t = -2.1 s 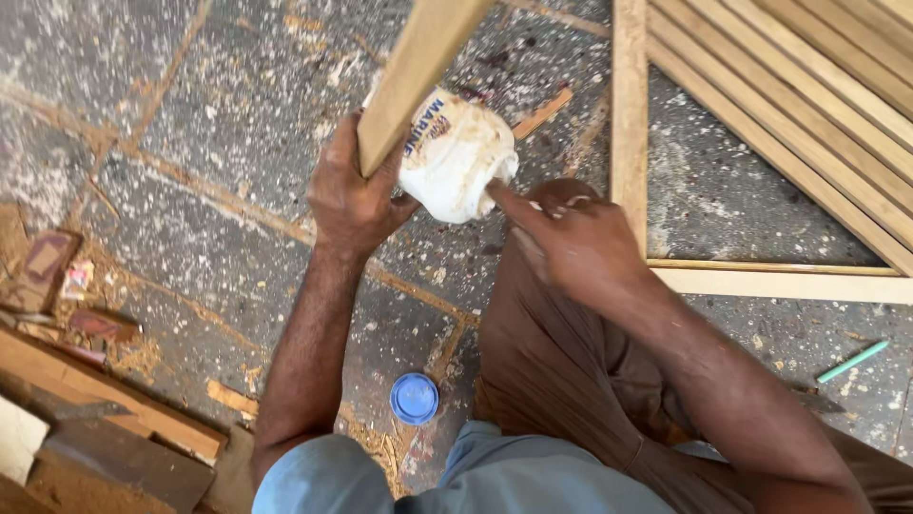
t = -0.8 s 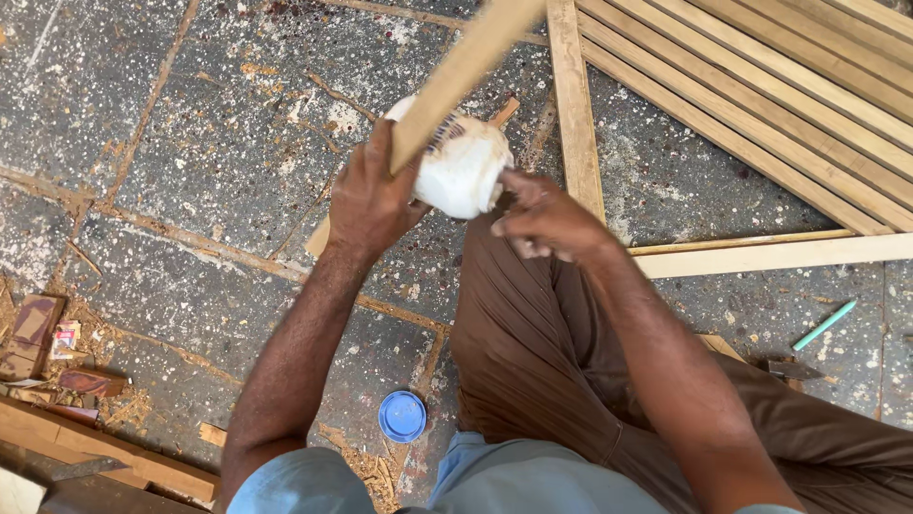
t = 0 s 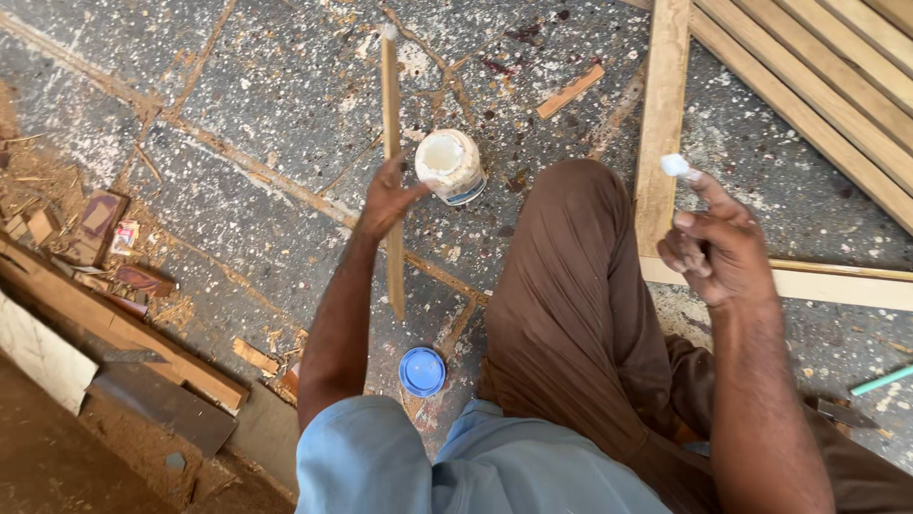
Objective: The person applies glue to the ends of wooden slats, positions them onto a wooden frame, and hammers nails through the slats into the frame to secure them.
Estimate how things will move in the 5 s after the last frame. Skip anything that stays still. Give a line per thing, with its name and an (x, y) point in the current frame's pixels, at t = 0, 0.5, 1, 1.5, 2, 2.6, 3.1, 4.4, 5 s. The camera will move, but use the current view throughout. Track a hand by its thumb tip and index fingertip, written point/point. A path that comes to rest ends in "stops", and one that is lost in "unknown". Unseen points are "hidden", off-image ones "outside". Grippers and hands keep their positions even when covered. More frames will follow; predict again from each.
long wooden slat with mitred ends: (392, 171) (400, 86) (550, 41) (552, 65) (557, 68) (561, 71) (561, 71) (617, 75) (602, 86)
left hand: (436, 183)/(401, 144) (330, 64)/(361, 19) (540, 66)/(567, 10) (542, 91)/(556, 28) (547, 97)/(559, 33) (553, 101)/(564, 34) (553, 106)/(566, 35) (619, 61)/(610, 72) (619, 72)/(602, 71)
right hand: (681, 217)/(675, 171) (664, 309)/(686, 240) (845, 307)/(894, 230) (894, 315)/(897, 250) outside/(907, 241) (901, 311)/(900, 250) (882, 324)/(885, 257) (858, 375)/outside (886, 361)/outside

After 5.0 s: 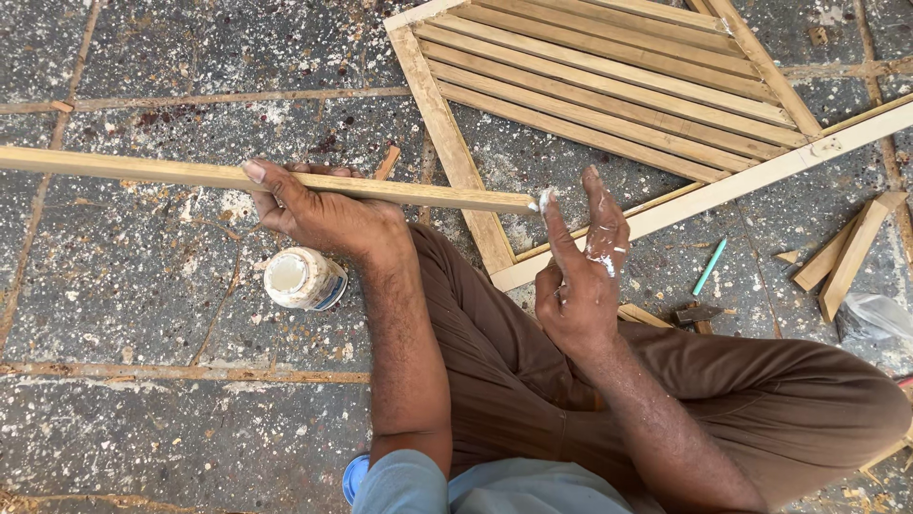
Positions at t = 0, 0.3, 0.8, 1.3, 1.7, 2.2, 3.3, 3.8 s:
long wooden slat with mitred ends: (264, 180) (262, 180) (267, 181) (270, 182) (274, 185) (272, 192) (284, 191) (281, 192)
left hand: (255, 169)/(269, 169) (256, 172)/(267, 169) (260, 173)/(276, 173) (260, 172)/(274, 173) (259, 178)/(270, 173) (254, 185)/(262, 180) (276, 182)/(281, 183) (269, 185)/(273, 184)
right hand: (565, 264)/(545, 197) (568, 256)/(537, 195) (576, 257)/(545, 200) (586, 253)/(565, 192) (564, 254)/(555, 204) (543, 271)/(555, 205) (537, 266)/(560, 194) (542, 266)/(526, 218)

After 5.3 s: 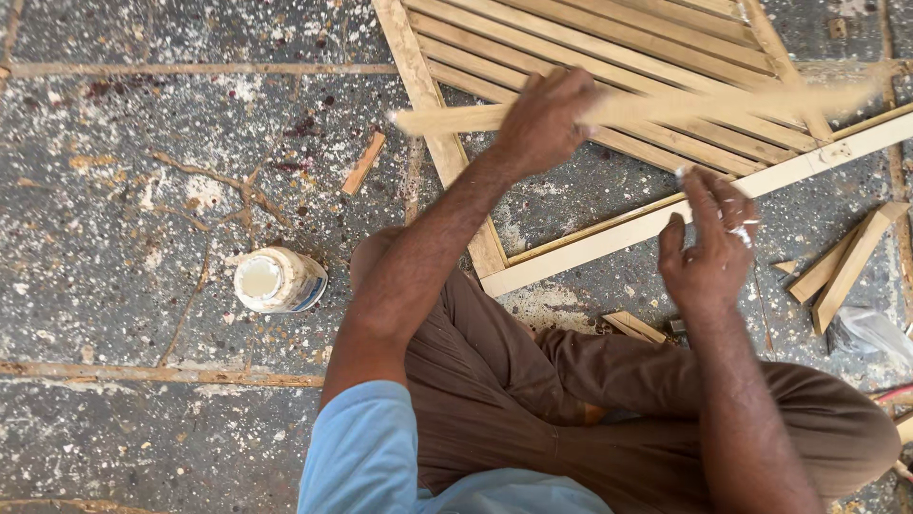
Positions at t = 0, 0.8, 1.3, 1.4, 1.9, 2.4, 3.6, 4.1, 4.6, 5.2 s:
long wooden slat with mitred ends: (628, 109) (575, 146) (574, 147) (575, 148) (538, 156) (528, 160) (521, 151) stops
small triangular wood wedge: (786, 267) (786, 267) (786, 267) (786, 267) (786, 267) (786, 267) (769, 270) (777, 224) (695, 185) (694, 182)
left hand: (594, 132)/(612, 94) (553, 144)/(570, 117) (553, 142)/(567, 118) (552, 143)/(566, 119) (540, 146)/(557, 126) (541, 154)/(553, 133) (562, 168)/(571, 133) (631, 197)/(638, 167) (635, 194)/(639, 166) (641, 192)/(641, 167)
right hand: (675, 214)/(686, 173) (626, 170)/(636, 124) (622, 172)/(632, 128) (621, 172)/(632, 128) (614, 179)/(628, 138) (609, 187)/(620, 146) (781, 279)/(768, 258) (767, 224)/(778, 216) (703, 186)/(702, 168) (700, 183)/(698, 161)

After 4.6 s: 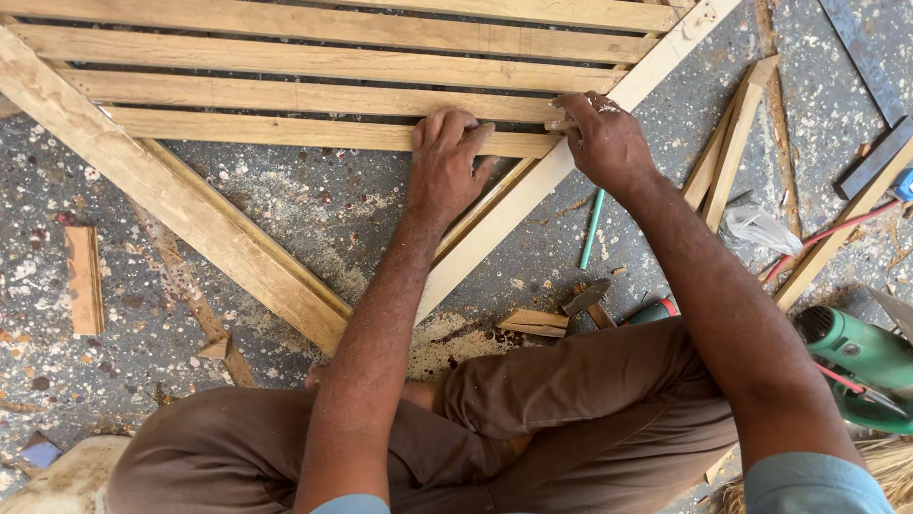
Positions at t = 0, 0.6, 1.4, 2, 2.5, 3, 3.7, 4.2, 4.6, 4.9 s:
long wooden slat with mitred ends: (335, 134) (334, 134) (334, 133) (335, 132) (340, 133) (356, 128) (402, 100) stops
small triangular wood wedge: (214, 350) (214, 350) (214, 350) (214, 350) (214, 350) (214, 350) (212, 345) (210, 342) (158, 283) (176, 235)
left hand: (495, 165)/(487, 128) (501, 161)/(490, 128) (502, 161)/(491, 128) (503, 161)/(493, 128) (506, 160)/(496, 129) (509, 156)/(498, 122) (278, 63)/(282, 74) (226, 350)/(194, 333) (181, 285)/(112, 268) (198, 252)/(118, 216)
right hand: (570, 129)/(563, 104) (566, 130)/(556, 102) (574, 130)/(563, 96) (572, 135)/(568, 98) (576, 135)/(569, 95) (590, 130)/(580, 95) (512, 215)/(506, 208) (376, 267)/(361, 254) (228, 282)/(211, 251) (188, 238)/(171, 209)

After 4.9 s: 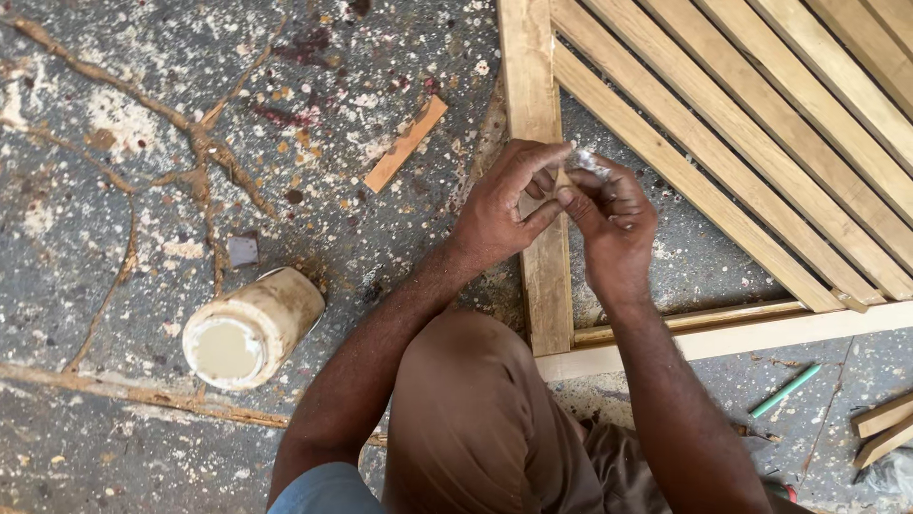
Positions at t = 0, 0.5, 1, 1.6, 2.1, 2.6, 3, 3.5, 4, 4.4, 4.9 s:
long wooden slat with mitred ends: (692, 181) (701, 197) (684, 185) (691, 184) (666, 168) (665, 166) (661, 162) (669, 167) (678, 178) (682, 179) (707, 191)
small triangular wood wedge: (562, 183) (621, 56) (580, 28) (584, 29) (613, 38) (574, 27) (564, 42) (563, 38) (560, 23) (560, 15) (551, 52)
left hand: (566, 207)/(564, 145) (581, 122)/(573, 79) (583, 117)/(572, 78) (584, 116)/(572, 80) (583, 123)/(577, 49) (589, 123)/(575, 56) (589, 122)/(570, 57) (591, 121)/(572, 59) (583, 116)/(566, 53) (579, 116)/(563, 52) (581, 114)/(556, 59)
right hand: (567, 190)/(578, 161) (624, 63)/(630, 42) (573, 41)/outside (582, 30)/outside (611, 45)/(617, 22) (579, 32)/(577, 11) (560, 37)/(561, 15) (566, 34)/(569, 14) (562, 36)/outside (561, 37)/outside (591, 102)/(607, 51)

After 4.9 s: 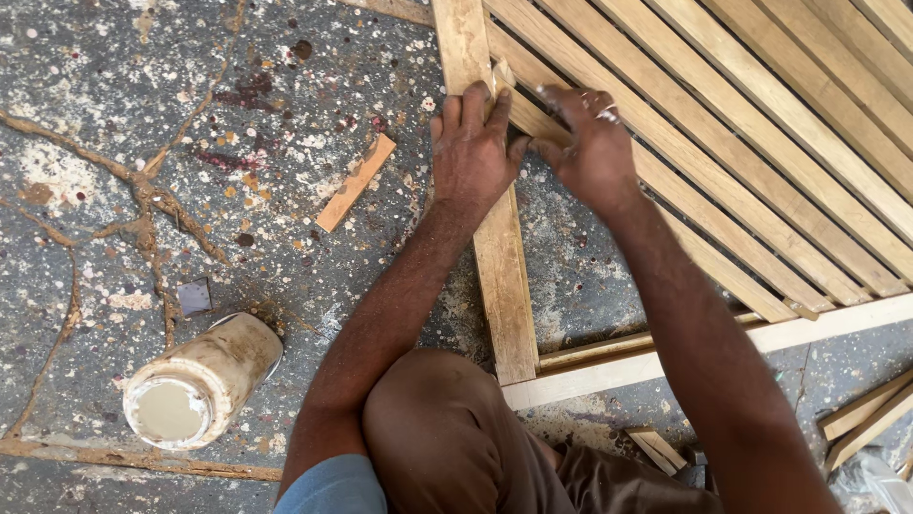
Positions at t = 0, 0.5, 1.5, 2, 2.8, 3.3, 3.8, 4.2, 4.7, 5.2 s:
long wooden slat with mitred ends: (656, 214) (644, 216) (629, 221) stops
left hand: (529, 144)/(500, 94) (514, 145)/(493, 96) (713, 313)/(736, 292) (717, 309)/(737, 291) (802, 426)/(802, 421) (769, 405)/(777, 407) (763, 425)/(773, 424) (802, 417)/(803, 416) (803, 421)/(801, 415) (796, 429)/(807, 425)
right hand: (537, 134)/(547, 85) (527, 147)/(542, 95) outside outside outside outside outside outside outside outside

